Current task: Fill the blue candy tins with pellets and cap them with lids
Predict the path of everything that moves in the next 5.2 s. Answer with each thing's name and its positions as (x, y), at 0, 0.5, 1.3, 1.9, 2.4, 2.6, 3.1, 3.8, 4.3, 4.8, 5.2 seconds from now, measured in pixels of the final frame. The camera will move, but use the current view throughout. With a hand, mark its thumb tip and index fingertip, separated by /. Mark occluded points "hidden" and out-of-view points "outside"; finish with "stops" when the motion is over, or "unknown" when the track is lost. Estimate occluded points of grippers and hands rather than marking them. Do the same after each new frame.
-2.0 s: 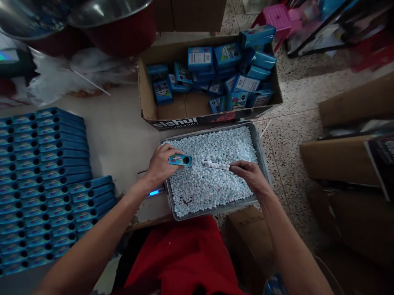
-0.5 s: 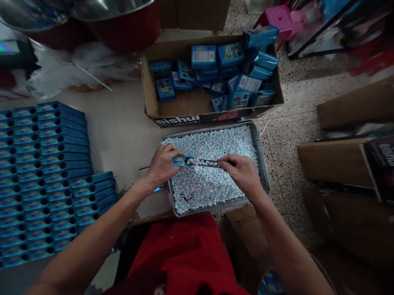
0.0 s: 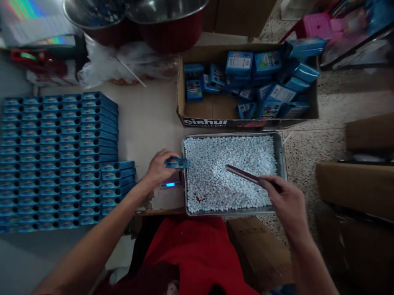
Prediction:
metal scoop: (245, 175) (255, 191) (237, 184) (247, 168) (260, 175) (253, 181) (239, 171) (262, 183) (237, 180) (237, 178) (240, 178)
blue candy tin: (176, 164) (162, 174) stops
blue candy tin: (269, 110) (269, 110) (267, 104) (215, 156) (210, 156) (206, 154) (213, 159) (205, 160) (205, 164) (208, 168) (208, 168)
left hand: (178, 167)/(179, 160) (162, 179)/(161, 171) (269, 111)/(266, 96) (213, 156)/(222, 153) (206, 157)/(214, 152) (203, 156)/(210, 150) (206, 159)/(217, 155) (200, 162)/(209, 157) (201, 165)/(209, 160) (205, 169)/(215, 165) (203, 170)/(209, 164)
right hand: (264, 184)/(260, 180) (253, 191)/(252, 190) (247, 189)/(242, 190) (264, 170)/(259, 170) (275, 182)/(269, 180) (261, 182)/(258, 182) (252, 175)/(249, 174) (275, 190)/(269, 188) (245, 181)/(241, 181) (254, 180)/(248, 180) (264, 186)/(255, 182)

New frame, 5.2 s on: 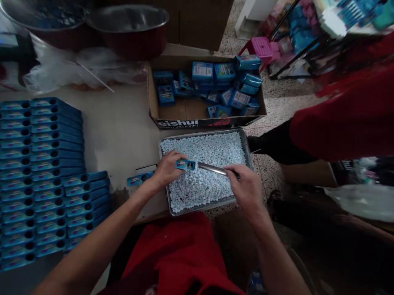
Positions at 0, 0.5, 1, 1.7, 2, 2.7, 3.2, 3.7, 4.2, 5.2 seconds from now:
metal scoop: (214, 169) (223, 172) (212, 168) (230, 169) (223, 165) (211, 171) (207, 164) stops
blue candy tin: (139, 179) (139, 179) (139, 179) (139, 179) (139, 179) (139, 179) (137, 182) (169, 180) (157, 180) (138, 183)
blue candy tin: (186, 165) (180, 164) (191, 165) (152, 155) (91, 169) (143, 153) stops
left hand: (182, 168)/(187, 161) (184, 168)/(185, 160) (188, 168)/(194, 162) (159, 162)/(153, 151) (103, 173)/(87, 165) (140, 160)/(141, 151) (139, 186)/(137, 174) (166, 182)/(175, 173) (161, 184)/(157, 174) (121, 204)/(117, 193)
right hand: (232, 171)/(226, 170) (224, 172)/(223, 172) (228, 167)/(223, 167) (237, 174)/(236, 175) (229, 173)/(230, 170) (202, 184)/(205, 182) (200, 175)/(202, 172) (183, 165)/(179, 167) (179, 171)/(178, 170) (149, 186)/(150, 183)

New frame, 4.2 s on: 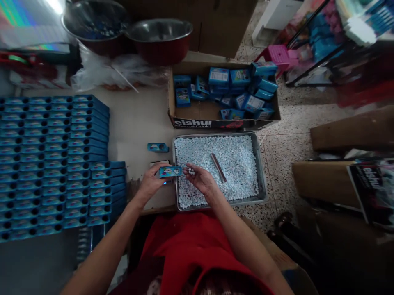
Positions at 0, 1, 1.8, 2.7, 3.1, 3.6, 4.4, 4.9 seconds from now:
metal scoop: (219, 167) (219, 167) (219, 167) (219, 167) (214, 164) (216, 162) (204, 166) (204, 166)
blue candy tin: (171, 172) (152, 174) (152, 174) (126, 162) (115, 158) stops
blue candy tin: (158, 147) (158, 147) (158, 147) (158, 147) (158, 147) (160, 150) (159, 170) (159, 170)
left hand: (174, 176)/(170, 166) (137, 190)/(134, 180) (121, 193)/(118, 186) (154, 171)/(160, 163) (118, 158)/(120, 150) (155, 154)/(161, 146) (126, 185)/(125, 172) (103, 199)/(107, 189)
right hand: (191, 166)/(189, 165) (163, 176)/(163, 174) (156, 174)/(160, 173) (188, 169)/(190, 168) (208, 170)/(210, 169) (215, 167)/(214, 165) (158, 176)/(161, 173) (154, 173)/(157, 169)

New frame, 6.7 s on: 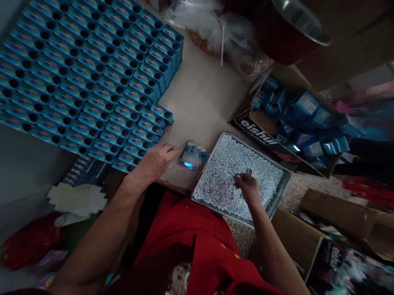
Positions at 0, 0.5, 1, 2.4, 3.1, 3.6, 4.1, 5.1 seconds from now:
metal scoop: (249, 174) (249, 174) (249, 174) (249, 174) (246, 181) (273, 220) (256, 196) (272, 195)
blue candy tin: (197, 153) (197, 153) (197, 153) (181, 105) (163, 105) stops
blue candy tin: (255, 98) (255, 98) (255, 98) (255, 98) (255, 98) (255, 98) (258, 96) (251, 148)
left hand: (170, 157)/(179, 153) (167, 157)/(175, 152) (166, 153)/(172, 150) (181, 109)/(189, 104) (201, 143)/(208, 132) (231, 152)/(235, 150) (260, 111)/(269, 92) (274, 156)/(260, 148)
right hand: (234, 176)/(235, 176) (213, 163)/(213, 162) (206, 160)/(202, 155) (238, 189)/(235, 187) (243, 193)/(241, 193) (279, 230)/(273, 226) (254, 193)/(247, 191) (274, 206)/(264, 201)

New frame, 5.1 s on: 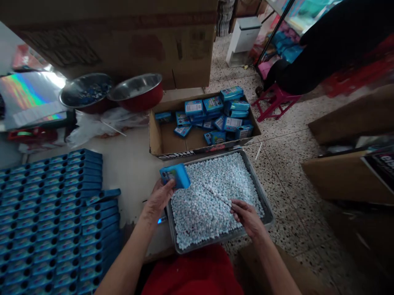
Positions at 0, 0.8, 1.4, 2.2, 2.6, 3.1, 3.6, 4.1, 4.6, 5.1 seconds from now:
metal scoop: (220, 197) (200, 193) (240, 202) (211, 192) (203, 195) (221, 194) (211, 192) (216, 193) (219, 202) (206, 198)
blue candy tin: (175, 176) (180, 189) (180, 186) (187, 188) (185, 188) (180, 188) (187, 188) (182, 187) (171, 192) (182, 194)
left hand: (177, 177)/(178, 171) (175, 191)/(184, 184) (177, 188)/(180, 181) (182, 188)/(190, 183) (179, 190)/(187, 184) (178, 192)/(182, 184) (181, 191)/(189, 184) (178, 191)/(183, 184) (174, 197)/(174, 188) (180, 197)/(186, 191)
right hand: (232, 204)/(230, 202) (214, 196)/(212, 195) (248, 204)/(248, 202) (224, 193)/(222, 192) (224, 198)/(222, 195) (225, 194)/(224, 193) (225, 193)/(223, 191) (236, 199)/(235, 195) (224, 202)/(223, 201) (221, 196)/(220, 194)

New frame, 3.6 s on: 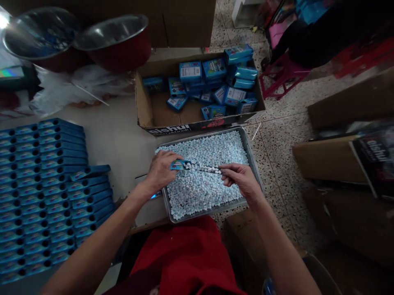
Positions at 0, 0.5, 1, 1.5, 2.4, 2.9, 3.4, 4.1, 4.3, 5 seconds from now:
metal scoop: (206, 168) (214, 169) (214, 179) (201, 173) (221, 178) (217, 178) (230, 165) (201, 169) (193, 167) (229, 180)
blue candy tin: (180, 165) (174, 163) (164, 168) (175, 170) (141, 181) (138, 185) stops
blue candy tin: (177, 102) (177, 102) (177, 102) (177, 102) (177, 102) (177, 102) (178, 105) (175, 157) (183, 161) (185, 159)
left hand: (174, 167)/(183, 160) (170, 168)/(176, 160) (167, 173)/(167, 164) (173, 173)/(179, 167) (140, 184)/(143, 176) (134, 167)/(130, 156) (183, 102)/(174, 101) (168, 162)/(171, 153) (171, 167)/(178, 158) (175, 164)/(184, 157)
right hand: (221, 169)/(218, 168) (233, 176)/(231, 172) (218, 178)/(217, 178) (217, 173)/(216, 171) (234, 186)/(235, 181) (228, 182)/(227, 182) (235, 166)/(233, 167) (218, 171)/(215, 170) (210, 168)/(208, 168) (237, 183)/(236, 182)

